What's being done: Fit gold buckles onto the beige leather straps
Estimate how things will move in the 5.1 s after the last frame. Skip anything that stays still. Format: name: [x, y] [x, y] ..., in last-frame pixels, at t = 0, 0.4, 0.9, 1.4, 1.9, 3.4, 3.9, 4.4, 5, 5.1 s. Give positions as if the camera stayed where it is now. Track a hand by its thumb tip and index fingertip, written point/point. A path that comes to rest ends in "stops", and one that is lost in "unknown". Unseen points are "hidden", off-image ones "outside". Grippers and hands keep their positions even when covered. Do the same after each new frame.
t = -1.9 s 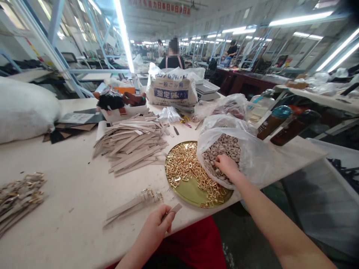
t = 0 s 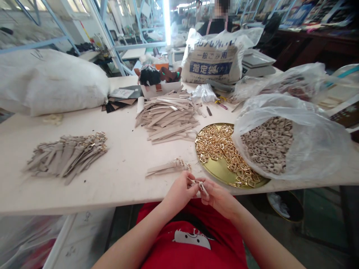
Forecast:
beige leather strap with gold buckle: [197, 185] [200, 192] [201, 200] [205, 208] [204, 205] [167, 170] [165, 168] [164, 165] stops
beige leather strap: hidden hidden hidden hidden hidden hidden [160, 142] [193, 177] [209, 182] [209, 181]
left hand: [200, 185]/[195, 182] [202, 196]/[199, 194] [205, 208]/[205, 208] [210, 212]/[208, 210] [208, 207]/[205, 219] [164, 139]/[164, 139] [159, 146]/[157, 141] [180, 177]/[178, 178] [197, 183]/[196, 176] [197, 180]/[196, 175]
right hand: [203, 182]/[199, 185] [206, 187]/[208, 192] [206, 197]/[206, 197] [209, 206]/[208, 208] [209, 202]/[206, 201] [188, 176]/[184, 174] [189, 178]/[185, 177] [208, 170]/[200, 169] [223, 176]/[221, 180] [224, 177]/[220, 180]

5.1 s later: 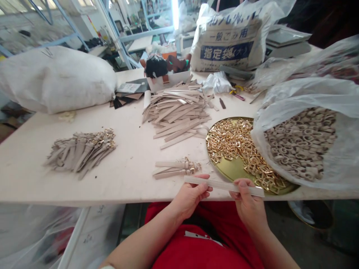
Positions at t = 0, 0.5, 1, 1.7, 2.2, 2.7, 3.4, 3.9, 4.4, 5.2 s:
beige leather strap: [223, 186] [217, 186] [200, 204] [200, 214] [204, 214] [204, 193] [212, 187] [202, 188] [203, 189] [212, 203]
gold buckle: hidden hidden hidden hidden hidden hidden hidden [227, 156] [220, 191] [217, 201]
small beige leather loop: hidden hidden hidden hidden [255, 173] [229, 184] hidden hidden hidden hidden
left hand: [209, 186]/[207, 178] [206, 182]/[207, 178] [216, 187]/[219, 187] [208, 192]/[225, 197] [223, 200]/[218, 205] [214, 192]/[213, 198] [215, 187]/[216, 181] [208, 184]/[208, 192] [217, 188]/[213, 191] [219, 205]/[215, 212]
right hand: [242, 182]/[237, 185] [241, 192]/[238, 194] unknown

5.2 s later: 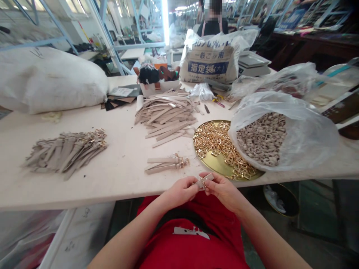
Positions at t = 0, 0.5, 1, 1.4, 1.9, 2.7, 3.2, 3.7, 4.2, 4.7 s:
beige leather strap: [197, 185] [198, 185] [197, 184] [200, 181] [199, 178] [207, 171] [205, 178] [203, 179] [204, 183] [199, 183]
gold buckle: [201, 183] [201, 184] [196, 184] [197, 181] hidden hidden hidden hidden hidden [193, 180]
small beige leather loop: hidden hidden hidden hidden hidden [220, 169] [211, 176] [205, 178] [205, 184] hidden
left hand: [202, 185]/[199, 192] [202, 182]/[198, 187] [201, 185]/[197, 191] [203, 183]/[198, 189] [206, 176]/[205, 179] [210, 174]/[210, 178] [203, 181]/[203, 187] [201, 181]/[200, 189] [201, 182]/[200, 188] [196, 183]/[195, 178]
right hand: [205, 181]/[201, 176] [206, 180]/[201, 180] [203, 181]/[204, 184] [205, 182]/[207, 183] [237, 157]/[235, 160] [223, 166]/[216, 164] [209, 178]/[214, 181] [209, 175]/[208, 175] [206, 176]/[206, 178] [206, 177]/[202, 181]

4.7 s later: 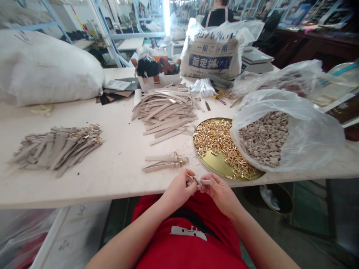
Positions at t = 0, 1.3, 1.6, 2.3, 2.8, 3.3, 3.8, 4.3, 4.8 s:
beige leather strap: [199, 183] [197, 199] [198, 195] [167, 169] [148, 154] stops
beige leather strap: hidden hidden hidden hidden hidden hidden hidden [171, 132] [203, 190]
gold buckle: [192, 179] [208, 197] hidden hidden hidden hidden [163, 149] stops
heap of gold buckles: [219, 142] [219, 142] [219, 142] [219, 142] [218, 142] [219, 148] [220, 152] [217, 148] [221, 152]
left hand: [196, 183]/[195, 178] [202, 199]/[198, 200] [203, 198]/[199, 197] [174, 146]/[175, 139] [234, 130]/[235, 128] [237, 150]/[236, 148] [227, 142]/[221, 135] [174, 134]/[173, 134] [209, 170]/[202, 170]
right hand: [207, 178]/[202, 182] [201, 197]/[200, 198] [202, 192]/[200, 193] [240, 165]/[238, 157] [231, 162]/[243, 147] [220, 163]/[237, 149] [212, 166]/[222, 152] [214, 164]/[223, 152] [261, 144]/[258, 142]

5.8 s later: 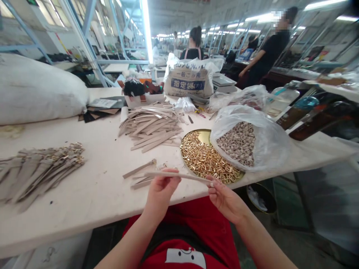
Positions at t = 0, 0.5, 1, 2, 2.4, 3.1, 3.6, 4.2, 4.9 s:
beige leather strap: [179, 176] [194, 199] [189, 189] [183, 185] [181, 181] [180, 199] [179, 201] [185, 193] [191, 194]
gold buckle: hidden hidden hidden hidden [203, 163] [195, 192] [196, 194] [200, 181] [194, 193]
small beige leather loop: [211, 184] [206, 183] [201, 182] hidden hidden hidden hidden hidden hidden
left hand: [179, 179]/[178, 175] [201, 205]/[202, 205] [191, 184]/[189, 193] [185, 181]/[185, 187] [188, 175]/[188, 179] [192, 191]/[192, 194] [196, 194]/[192, 199] [187, 191]/[186, 201] [194, 193]/[192, 201]
right hand: [213, 182]/[210, 177] [203, 189]/[201, 187] [203, 179]/[202, 181] [204, 166]/[201, 168] [202, 163]/[202, 164] [197, 196]/[197, 199] [196, 199]/[197, 191] [201, 182]/[201, 180] [198, 190]/[196, 191]

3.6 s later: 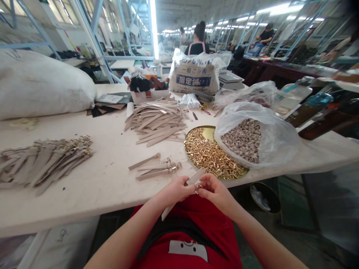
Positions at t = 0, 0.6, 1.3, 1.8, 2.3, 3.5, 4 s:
beige leather strap: [182, 192] [188, 185] [194, 186] [197, 188] [196, 183] [192, 181] [196, 174]
gold buckle: [199, 186] [203, 175] [197, 185] [198, 188] [194, 182] hidden hidden
small beige leather loop: hidden hidden hidden hidden hidden [249, 150] [215, 169]
left hand: [199, 186]/[195, 191] [190, 183]/[189, 192] [197, 185]/[195, 193] [198, 188]/[196, 197] unknown
right hand: [198, 191]/[200, 183] [204, 176]/[204, 174] [201, 182]/[199, 184] [198, 185]/[196, 184] [200, 183]/[196, 184] [250, 151]/[249, 150] [220, 171]/[214, 163]

